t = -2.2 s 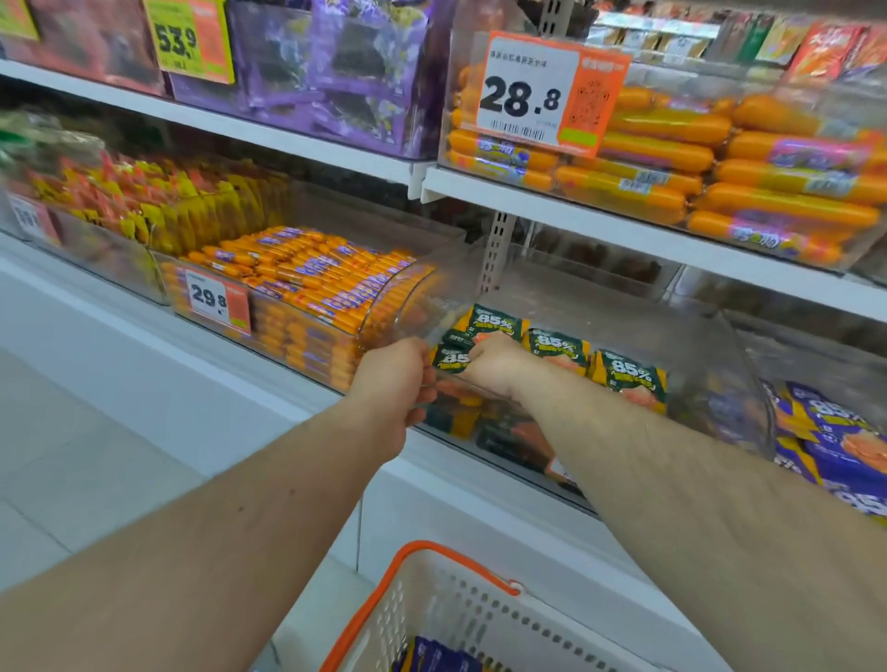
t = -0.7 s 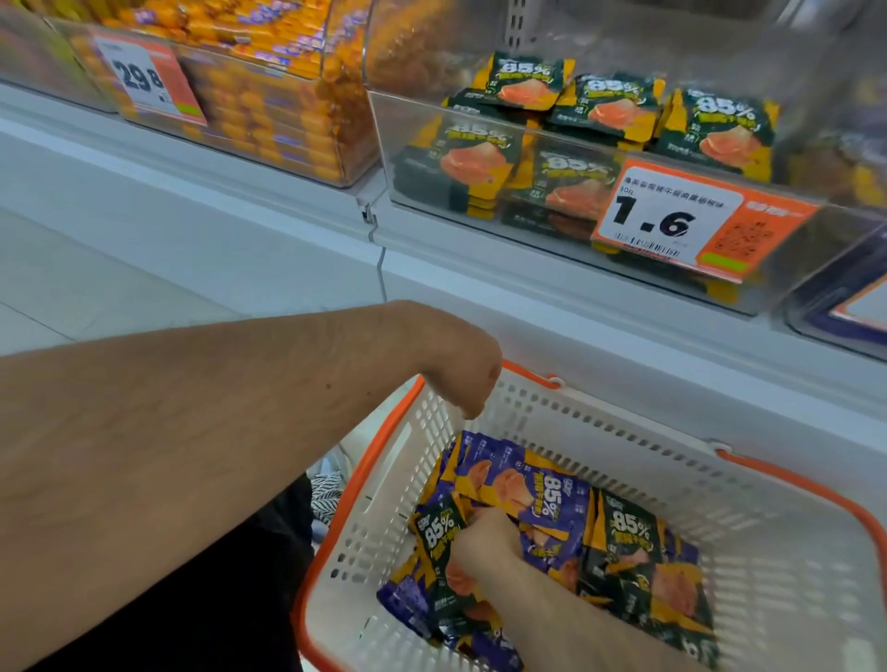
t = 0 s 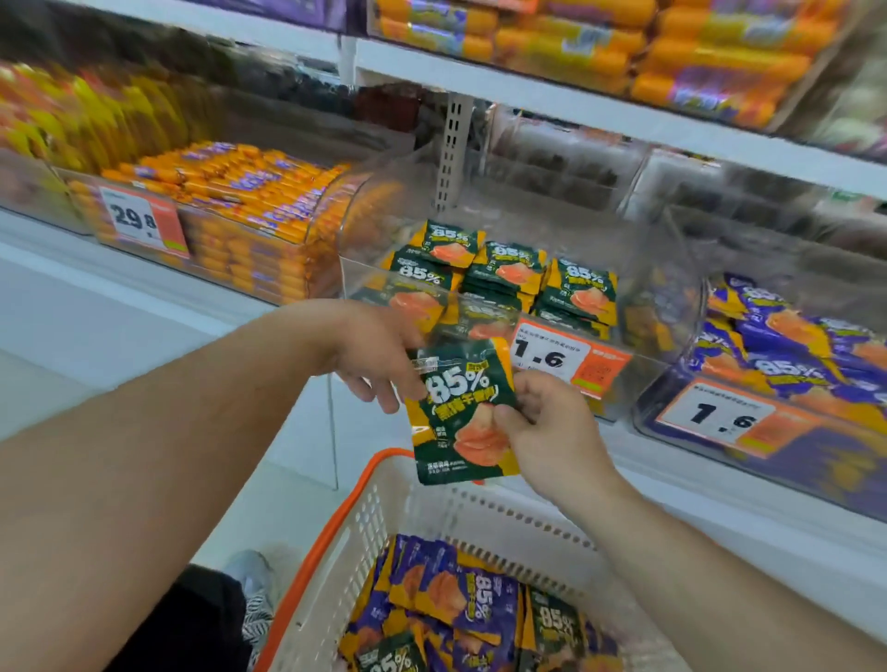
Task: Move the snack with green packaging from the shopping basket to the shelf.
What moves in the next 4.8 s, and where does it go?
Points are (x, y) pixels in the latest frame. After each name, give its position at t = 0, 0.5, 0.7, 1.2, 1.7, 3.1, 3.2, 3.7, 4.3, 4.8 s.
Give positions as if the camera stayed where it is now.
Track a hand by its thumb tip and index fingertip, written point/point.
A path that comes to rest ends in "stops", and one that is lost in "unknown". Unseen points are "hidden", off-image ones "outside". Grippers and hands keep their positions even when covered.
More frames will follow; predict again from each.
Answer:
green 85% snack packet: (464, 412) (527, 257) (505, 289) (490, 305) stops
green 85% snack packet: (391, 657) (391, 657) (391, 657) (391, 657) (391, 657) (536, 417) (553, 379) (589, 275) (573, 323) hidden
left hand: (430, 393)/(425, 378) (419, 270)/(420, 281) (419, 288)/(420, 295) (439, 334)/(441, 341) (442, 498)/(429, 503) (496, 401)/(497, 397) (508, 355)/(498, 356) (481, 353)/(499, 278) (503, 385)/(521, 337) (499, 543)/(512, 527)
right hand: (496, 407)/(491, 403) (567, 239)/(560, 233) (536, 269)/(528, 270) (522, 299)/(526, 309) (476, 521)/(469, 524) (570, 408)/(578, 371) (593, 378)/(602, 339) (628, 252)/(636, 255) (598, 309)/(603, 312) (550, 508)/(540, 509)

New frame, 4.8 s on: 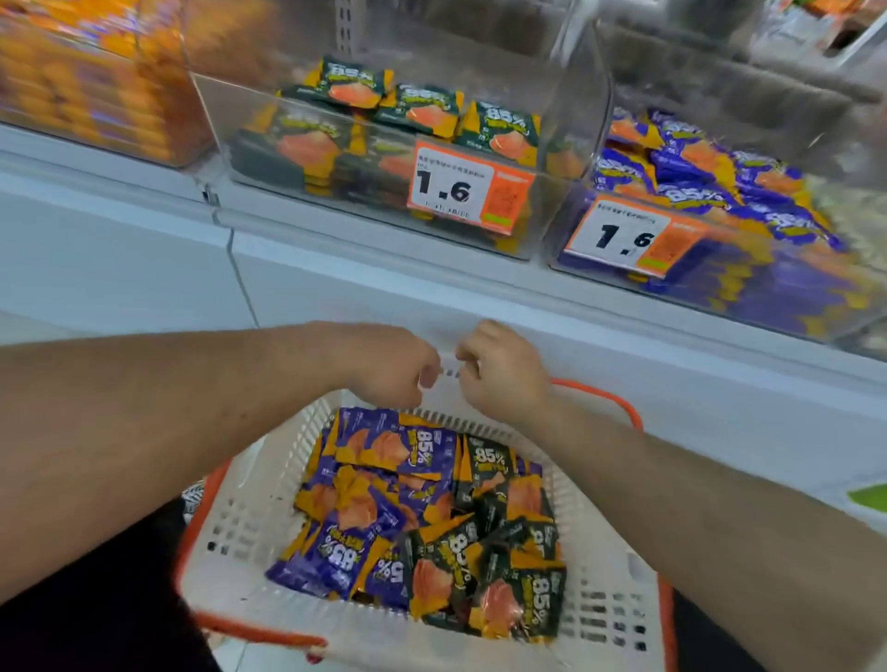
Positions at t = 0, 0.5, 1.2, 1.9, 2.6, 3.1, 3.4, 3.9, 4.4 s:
green 85% snack packet: (516, 527) (507, 520) (423, 295) (413, 21) (339, 66) (333, 70) (343, 76) stops
left hand: (418, 386)/(435, 375) (421, 411)/(430, 408) (404, 271)/(403, 263) (369, 65)/(369, 78) (313, 73)/(297, 95) (314, 69)/(305, 96) (374, 182)/(340, 199) (408, 387)/(381, 393) (419, 398)/(416, 401)
right hand: (469, 353)/(461, 357) (508, 500)/(494, 505) (451, 257)/(465, 237) (456, 117)/(453, 76) (343, 100)/(362, 98) (343, 112)/(372, 95) (380, 56)/(377, 55) (456, 416)/(458, 428) (470, 529)/(455, 518)

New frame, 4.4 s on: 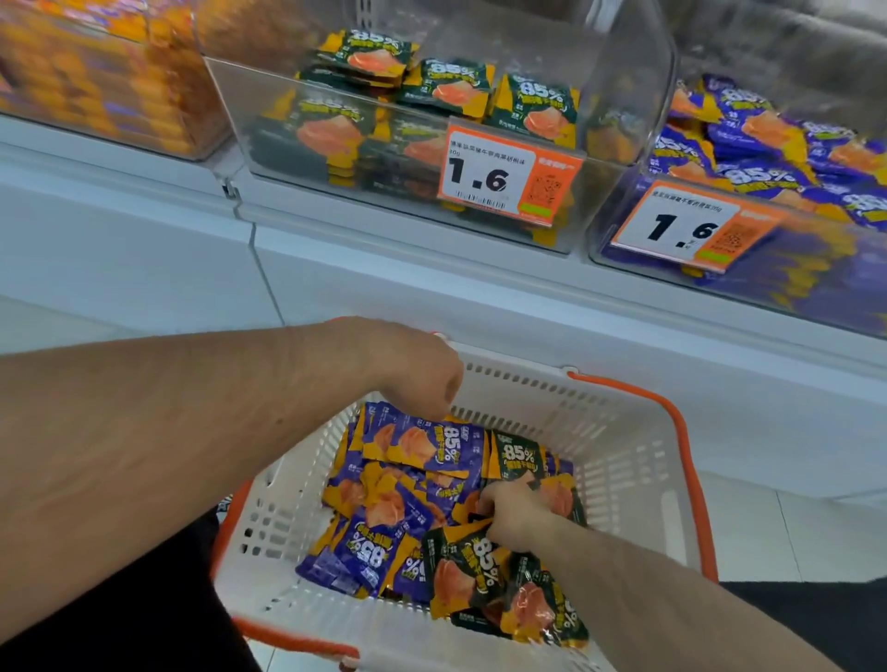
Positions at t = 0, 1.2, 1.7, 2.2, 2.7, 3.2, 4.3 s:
green 85% snack packet: (467, 567) (423, 365) (408, 21) outside (441, 73) (443, 60) (451, 73)
left hand: (450, 402)/(447, 403) (423, 354)/(405, 335) (404, 114)/(422, 89) (326, 33)/(328, 47) (345, 75)/(352, 128) (396, 96)/(394, 107) (446, 396)/(432, 401)
right hand: (500, 528)/(484, 516) (424, 322)/(420, 322) (462, 127)/(495, 83) (498, 46)/outside (450, 107)/(469, 87) (455, 54)/(461, 31) (530, 510)/(516, 515)

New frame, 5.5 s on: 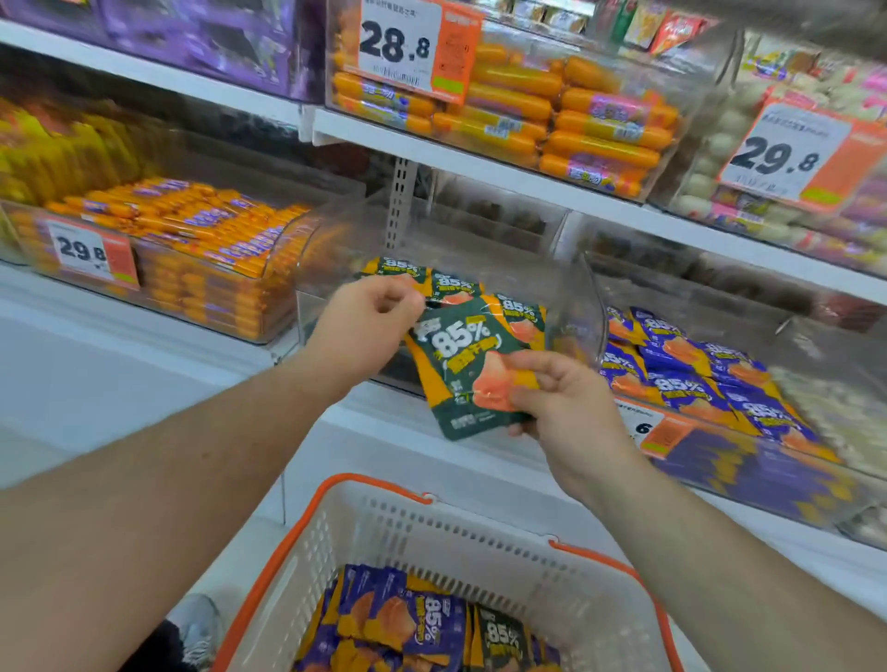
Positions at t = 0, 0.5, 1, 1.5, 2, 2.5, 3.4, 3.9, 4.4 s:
green 85% snack packet: (468, 366) (514, 307) (504, 309) (509, 310) stops
green 85% snack packet: hidden hidden hidden hidden outside outside (459, 468) (445, 315) (370, 304)
left hand: (421, 295)/(424, 305) (431, 339)/(436, 319) (426, 350)/(435, 329) (450, 421)/(468, 409) (429, 567)/(431, 575) (434, 568)/(440, 575) (443, 472)/(454, 449) (389, 314)/(385, 321) (372, 369)/(358, 368)
right hand: (491, 394)/(501, 364) (541, 302)/(533, 299) (509, 322)/(516, 313) (497, 325)/(488, 320) outside outside (512, 425)/(519, 421) (465, 342)/(466, 313) (389, 309)/(388, 309)

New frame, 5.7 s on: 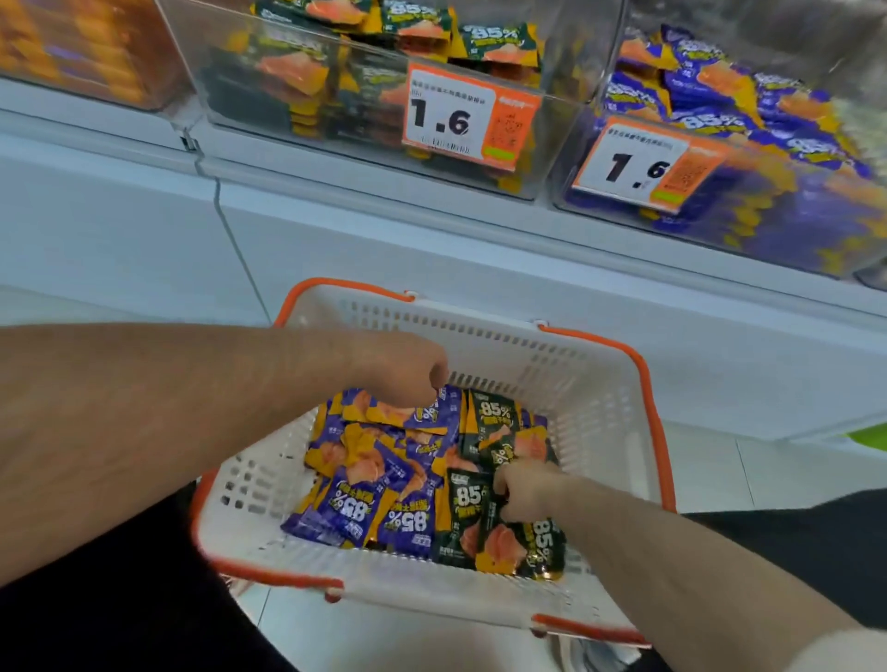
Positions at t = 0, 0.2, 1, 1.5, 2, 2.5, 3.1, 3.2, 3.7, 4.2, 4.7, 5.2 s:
green 85% snack packet: (520, 540) (513, 533) (432, 207) outside (392, 64) (388, 75) stops
green 85% snack packet: hidden hidden (521, 488) (521, 488) (521, 488) (521, 488) (527, 524) (526, 523) (490, 386) (452, 78) outside (478, 16)
left hand: (435, 390)/(445, 379) (432, 381)/(442, 369) (408, 172)/(403, 180) (345, 14)/(358, 20) (316, 107)/(332, 108) (390, 211)/(398, 212) (442, 363)/(446, 366) (442, 364)/(448, 365) (445, 333)/(448, 323) (420, 125)/(424, 118) (352, 49)/(365, 52) (393, 122)/(409, 130)
right hand: (508, 510)/(504, 495) (524, 493)/(504, 494) (477, 130)/(479, 109) outside (424, 44)/(424, 43) (417, 80)/(410, 39) (528, 487)/(526, 479) (534, 493)/(526, 476) (488, 337)/(485, 354) (559, 85)/(582, 58) (526, 4)/outside (522, 56)/(523, 68)

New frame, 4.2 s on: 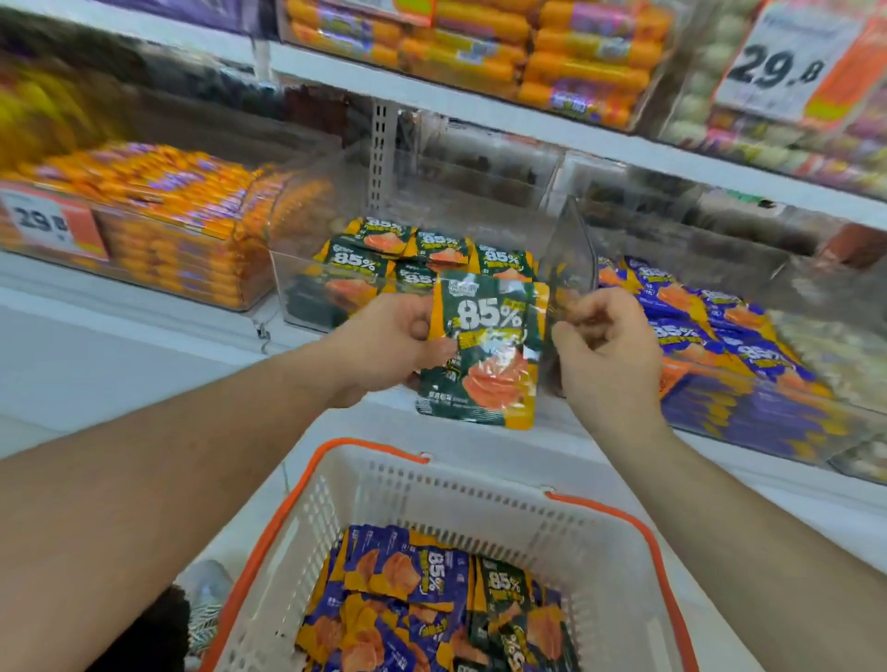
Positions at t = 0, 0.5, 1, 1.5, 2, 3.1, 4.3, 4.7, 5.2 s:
green 85% snack packet: (484, 349) (506, 262) (492, 268) (485, 299) (501, 307) (501, 307) hidden hidden hidden
green 85% snack packet: outside outside outside outside outside (467, 551) (376, 219) (367, 221) (376, 231)
left hand: (451, 345)/(456, 346) (404, 293)/(415, 297) (430, 338)/(441, 345) (455, 393)/(461, 391) (463, 476)/(465, 477) (447, 486)/(429, 480) (377, 311)/(384, 312) (375, 312)/(383, 314) (419, 413)/(418, 422)
right hand: (554, 325)/(569, 318) (525, 257)/(519, 255) (524, 288)/(524, 292) (490, 304)/(490, 325) (490, 417)/(491, 421) (467, 495)/(468, 505) (403, 227)/(399, 215) (372, 246)/(394, 239) (422, 263)/(424, 269)

